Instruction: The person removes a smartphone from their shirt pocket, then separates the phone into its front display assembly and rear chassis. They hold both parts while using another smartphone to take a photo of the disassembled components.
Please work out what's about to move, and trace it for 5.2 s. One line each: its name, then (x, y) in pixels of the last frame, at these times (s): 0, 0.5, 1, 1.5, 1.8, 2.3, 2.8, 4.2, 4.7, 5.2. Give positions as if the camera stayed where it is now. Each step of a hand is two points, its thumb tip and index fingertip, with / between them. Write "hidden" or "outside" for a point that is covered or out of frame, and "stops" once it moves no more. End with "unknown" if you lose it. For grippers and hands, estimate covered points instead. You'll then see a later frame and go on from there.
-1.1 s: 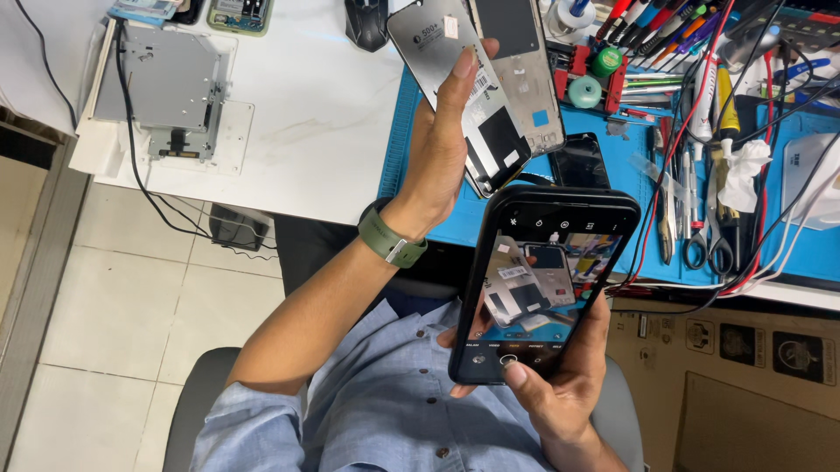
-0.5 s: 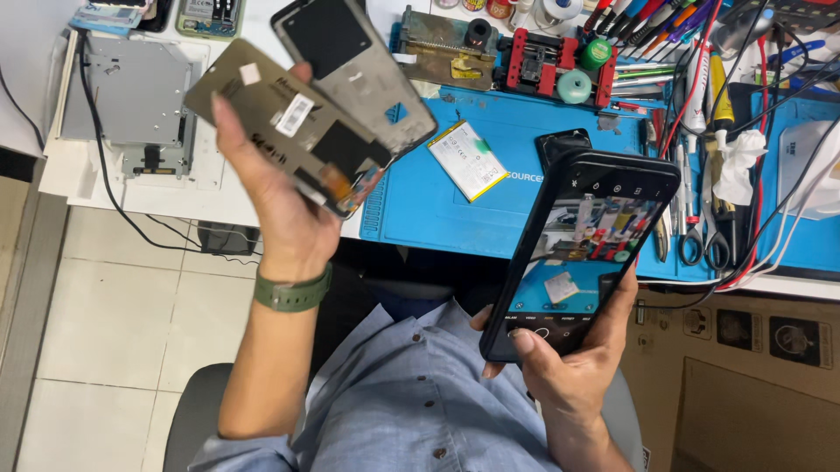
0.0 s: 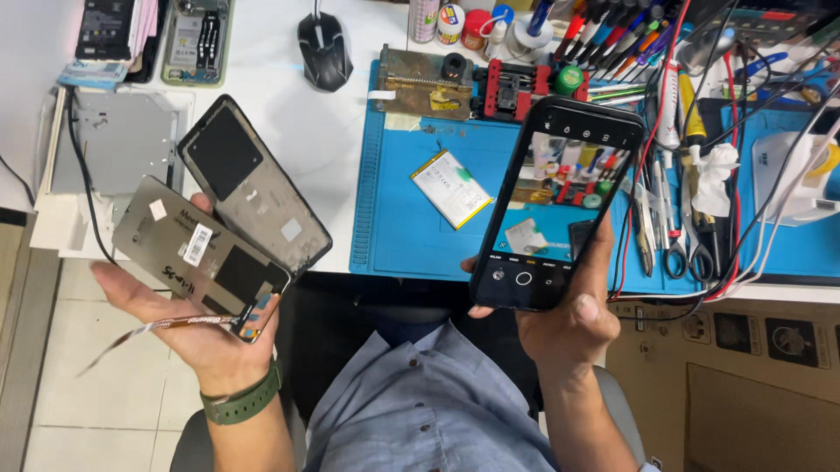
phone display assembly with flex cable: (199, 256) (193, 274) (198, 273) (196, 277) (199, 280) (201, 281) (201, 283) (194, 290) (195, 290) (206, 295)
grey phone chassis frame: (255, 184) (253, 200) (259, 199) (258, 206) (261, 208) (263, 209) (263, 211) (259, 216) (261, 217) (271, 224)
smartphone in black case: (556, 205) (539, 161) (556, 157) (576, 177) (577, 184) (575, 185) (573, 190) (568, 203) (564, 205) (553, 213)
left hand: (101, 276)/(158, 214) (101, 296)/(158, 224) (119, 289)/(171, 222) (111, 306)/(171, 232) (121, 302)/(180, 235) (122, 306)/(186, 235) (122, 310)/(187, 238) (116, 315)/(166, 236) (118, 316)/(184, 242) (132, 315)/(179, 244)
right hand: (577, 309)/(591, 204) (534, 260)/(578, 158) (545, 263)/(601, 156) (570, 292)/(619, 168) (560, 301)/(618, 178) (556, 291)/(620, 182) (537, 300)/(633, 192) (537, 320)/(615, 208) (533, 319)/(609, 212) (522, 323)/(595, 210)

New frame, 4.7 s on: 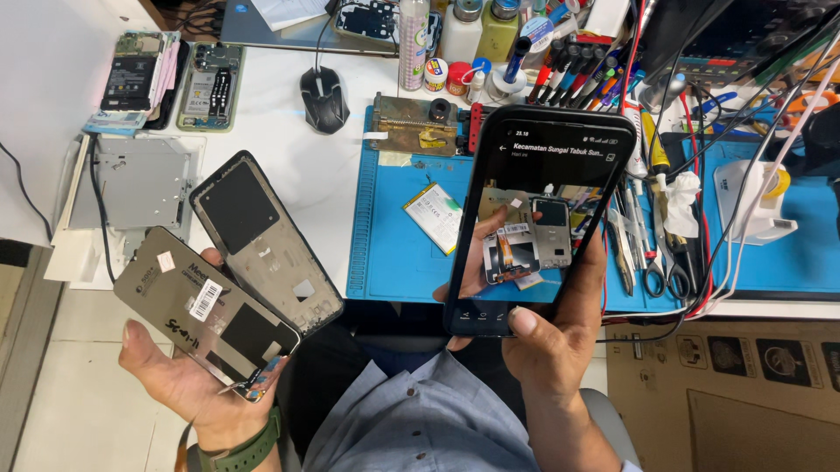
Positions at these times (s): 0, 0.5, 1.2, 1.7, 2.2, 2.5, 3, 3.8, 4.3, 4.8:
phone display assembly with flex cable: (205, 308) (214, 313) (227, 312) (225, 316) (224, 316) (225, 315) (193, 330) outside outside (120, 427)
grey phone chassis frame: (268, 240) (276, 247) (296, 251) (292, 254) (292, 254) (292, 253) (260, 261) (70, 439) (115, 426) (188, 358)
smartphone in black case: (538, 222) (529, 233) (505, 242) (502, 245) (495, 246) (495, 243) (433, 255) (205, 366) (205, 345) (285, 217)
left hand: (134, 330)/(196, 264) (147, 329)/(191, 265) (154, 337)/(195, 270) (153, 341)/(192, 273) (151, 339)/(196, 274) (156, 340)/(200, 265) (113, 360)/(157, 286) outside outside (69, 457)/(156, 343)
right hand: (516, 324)/(579, 227) (506, 327)/(566, 225) (513, 325)/(550, 232) (519, 303)/(557, 236) (492, 315)/(552, 232) (489, 309)/(550, 231) (449, 349)/(506, 227) (324, 352)/(309, 275) (296, 268)/(242, 282) (315, 177)/(334, 157)

